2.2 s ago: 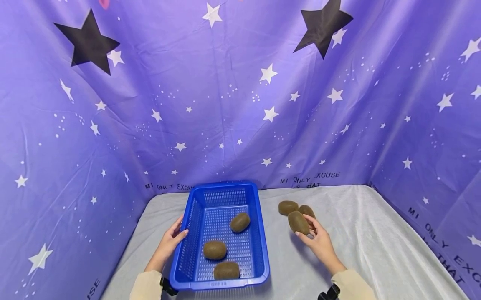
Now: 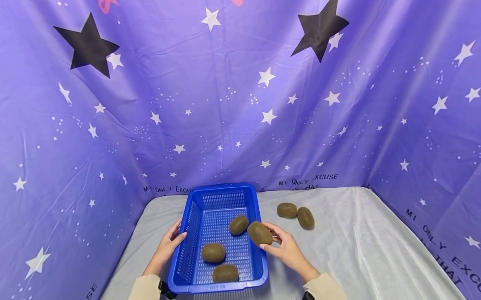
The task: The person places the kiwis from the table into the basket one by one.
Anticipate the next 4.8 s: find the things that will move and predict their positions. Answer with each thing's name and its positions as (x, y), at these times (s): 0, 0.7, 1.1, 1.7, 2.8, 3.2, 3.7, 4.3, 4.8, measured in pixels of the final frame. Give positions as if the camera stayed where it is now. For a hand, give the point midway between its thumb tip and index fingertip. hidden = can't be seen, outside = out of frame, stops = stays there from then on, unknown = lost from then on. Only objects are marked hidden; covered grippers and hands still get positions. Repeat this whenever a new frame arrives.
brown kiwi: (260, 234) (256, 236) (233, 251) stops
right hand: (265, 235) (261, 237) (262, 238) (276, 237) (305, 226) (313, 221) stops

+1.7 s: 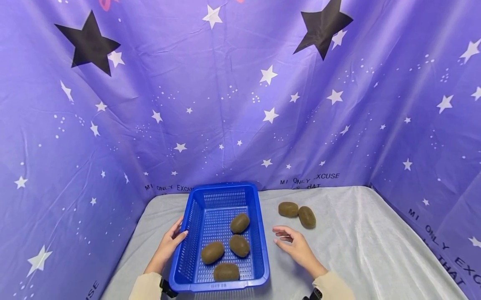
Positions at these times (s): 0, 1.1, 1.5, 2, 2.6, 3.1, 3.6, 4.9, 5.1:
brown kiwi: (307, 217) (307, 217) (306, 216) (307, 216) (307, 216) (308, 217) (307, 217) (294, 223) (290, 224)
right hand: (277, 236) (306, 225) (314, 220) (314, 219) (314, 220) (314, 220) (314, 220) (300, 228) (297, 228)

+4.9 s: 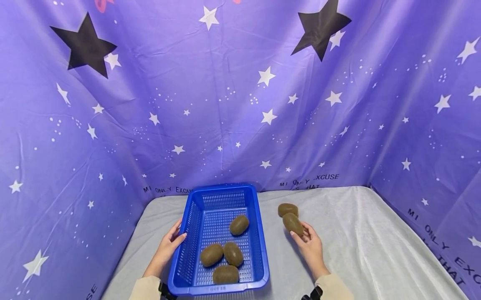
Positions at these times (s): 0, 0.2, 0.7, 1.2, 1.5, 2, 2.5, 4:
brown kiwi: (293, 224) (290, 225) (280, 226) (271, 229) (265, 232) (253, 238) (246, 259) (246, 259)
right hand: (300, 229) (296, 230) (287, 231) (278, 233) (272, 235) (259, 241) (265, 241) (300, 216)

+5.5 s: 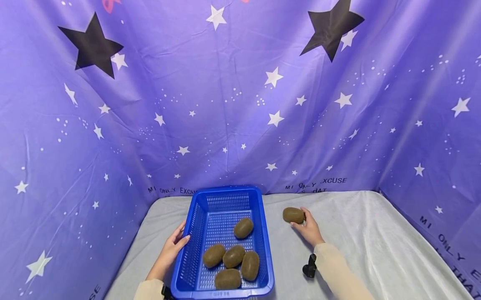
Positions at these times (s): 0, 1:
brown kiwi: (294, 216) (279, 211)
right hand: (301, 216) (286, 214)

